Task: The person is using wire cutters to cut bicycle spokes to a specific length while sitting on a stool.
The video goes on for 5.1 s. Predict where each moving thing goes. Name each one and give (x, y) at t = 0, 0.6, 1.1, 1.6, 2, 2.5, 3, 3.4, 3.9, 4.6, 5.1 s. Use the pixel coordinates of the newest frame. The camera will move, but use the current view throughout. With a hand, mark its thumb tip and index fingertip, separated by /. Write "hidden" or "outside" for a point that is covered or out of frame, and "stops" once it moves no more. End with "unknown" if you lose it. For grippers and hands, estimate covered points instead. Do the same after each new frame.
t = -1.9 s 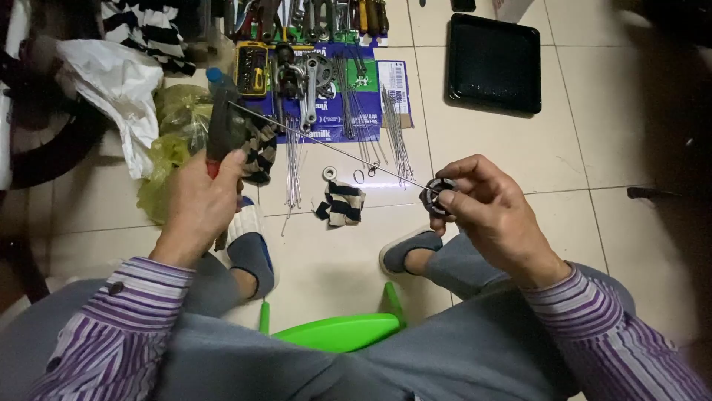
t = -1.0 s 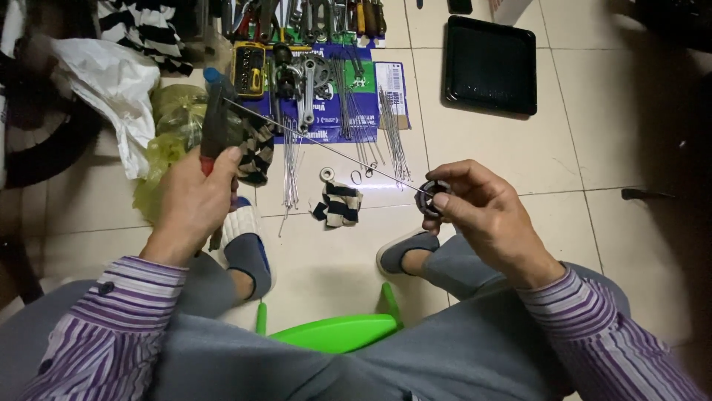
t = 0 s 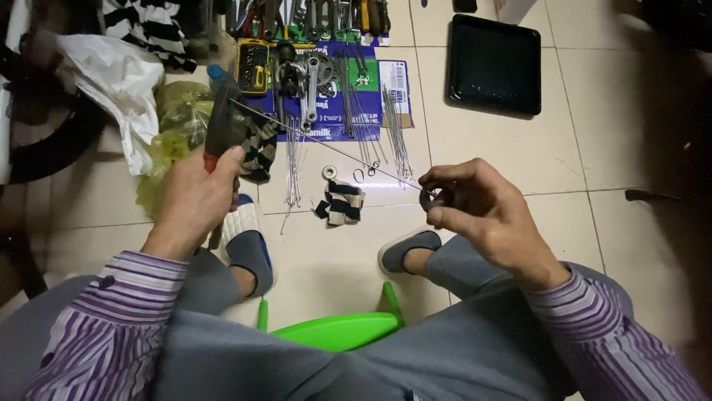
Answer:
bicycle spoke: (330, 147) (332, 148) (328, 147) (330, 149) (333, 154) (334, 156) (335, 151) (335, 156) (338, 161) (334, 162) (330, 157)
dark metal ring part: (437, 197) (439, 197) (434, 203) (435, 206) (435, 204) (438, 216) (440, 205) (443, 210) (437, 220) (434, 228) (431, 223)
right hand: (431, 219)/(433, 175) (436, 217)/(433, 172) (426, 226)/(421, 181) (419, 230)/(420, 187) (434, 221)/(421, 171) (447, 229)/(427, 197) (457, 192)/(423, 186) (464, 177)/(425, 195) (454, 183)/(421, 208) (445, 194)/(411, 218) (450, 199)/(407, 205)

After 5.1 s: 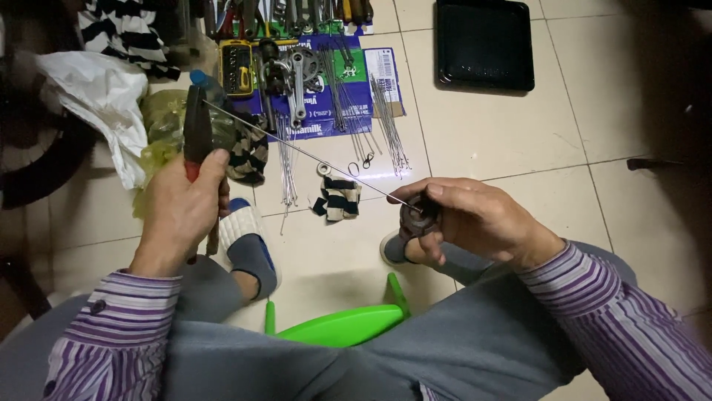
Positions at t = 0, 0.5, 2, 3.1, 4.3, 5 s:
dark metal ring part: (419, 215) (428, 210) (423, 220) (435, 212) (420, 206) (425, 204)
right hand: (436, 190)/(394, 199) (438, 187)/(398, 198) (439, 201)/(396, 206) (436, 214)/(402, 210) (420, 207)/(394, 189) (426, 200)/(397, 188)

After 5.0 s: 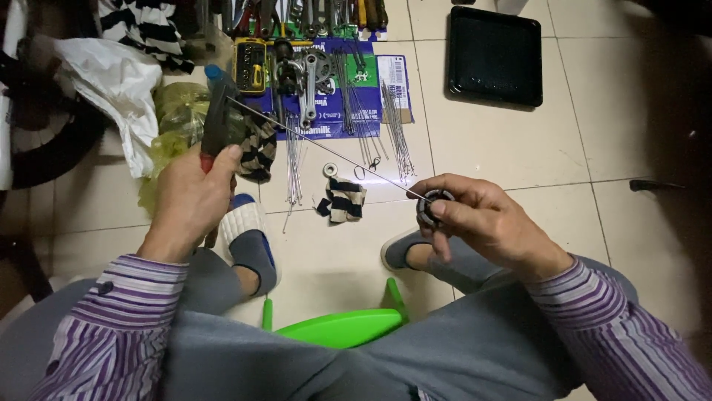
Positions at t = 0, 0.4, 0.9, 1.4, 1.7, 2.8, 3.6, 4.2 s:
right hand: (437, 205)/(408, 192) (438, 209)/(407, 190) (432, 226)/(413, 186) (429, 218)/(425, 177) (425, 227)/(413, 184) (446, 215)/(411, 196) (441, 212)/(411, 200) (438, 242)/(412, 211)

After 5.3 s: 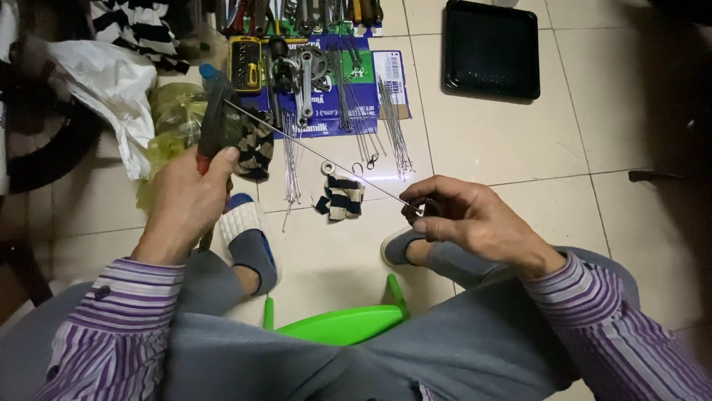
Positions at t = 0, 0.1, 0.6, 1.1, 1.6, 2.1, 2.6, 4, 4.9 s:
right hand: (416, 228)/(398, 194) (416, 226)/(399, 192) (416, 220)/(402, 187) (423, 217)/(405, 196) (423, 236)/(401, 197) (431, 224)/(408, 196) (441, 206)/(408, 196) (429, 217)/(410, 202) (420, 233)/(404, 190)

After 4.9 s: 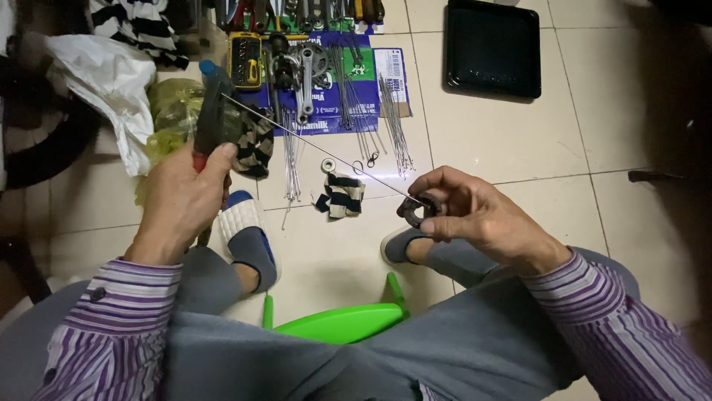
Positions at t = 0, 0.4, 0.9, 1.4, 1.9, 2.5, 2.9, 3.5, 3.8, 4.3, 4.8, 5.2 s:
red-handled pliers: (204, 145) (204, 145) (203, 145) (204, 144) (176, 128) (119, 111) (63, 157) (68, 142) (90, 102) (157, 89) (160, 108) (155, 108)
bicycle spoke: (324, 149) (324, 152) (323, 151) (323, 154) (302, 153) (234, 117) (196, 161) (199, 143) (227, 103) (304, 98) (309, 112) (306, 116)
dark metal ring part: (419, 212) (423, 217) (419, 211) (420, 213) (423, 190) (360, 158) (346, 166) stops
silver metal ring part: (328, 165) (328, 165) (328, 165) (328, 165) (328, 165) (328, 165) (328, 165) (317, 157) (315, 132) (419, 167) (429, 174) (431, 182)
left hand: (223, 144)/(226, 173) (226, 148)/(228, 178) (224, 145)/(226, 174) (223, 146)/(227, 172) (206, 133)/(197, 166) (148, 111)/(136, 147) (95, 154)/(100, 189) (98, 138)/(104, 174) (121, 102)/(119, 139) (190, 90)/(187, 127) (195, 107)/(193, 148) (183, 110)/(192, 150)
right hand: (421, 230)/(405, 187) (431, 223)/(411, 191) (427, 224)/(396, 186) (427, 225)/(398, 193) (429, 188)/(411, 177) (358, 151)/(355, 145) (333, 167)/(342, 155) (310, 160)/(315, 152) (321, 110)/(308, 115) (444, 153)/(406, 144) (459, 170)/(417, 149) (460, 165)/(410, 154)

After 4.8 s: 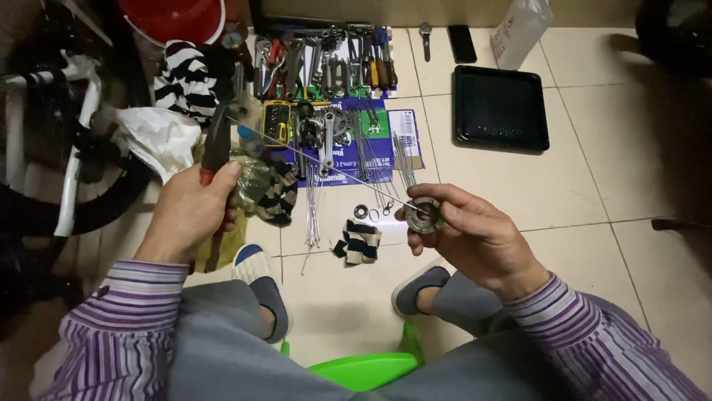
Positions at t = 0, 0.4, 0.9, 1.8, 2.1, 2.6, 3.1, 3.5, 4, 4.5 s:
bicycle spoke: (325, 165) (322, 168) (325, 171) (318, 167) (315, 167) (314, 167) (314, 166) (313, 167) (312, 164) (306, 170)
silver metal ring part: (423, 215) (425, 221) (420, 226) (418, 225) (412, 225) (409, 223) (411, 222) (408, 221) (408, 218) (398, 222)
left hand: (236, 163)/(232, 194) (227, 165)/(230, 195) (230, 161)/(234, 189) (235, 159)/(227, 191) (231, 162)/(223, 194) (224, 159)/(218, 190) (218, 161)/(220, 185) (215, 158)/(219, 183) (220, 159)/(220, 187) (228, 163)/(217, 190)
right hand: (444, 211)/(411, 194) (446, 207)/(406, 198) (440, 219)/(401, 204) (427, 221)/(400, 208) (419, 227)/(399, 206) (416, 226)/(397, 205) (418, 222)/(399, 200) (410, 231)/(397, 202) (406, 230)/(399, 199) (401, 230)/(390, 211)

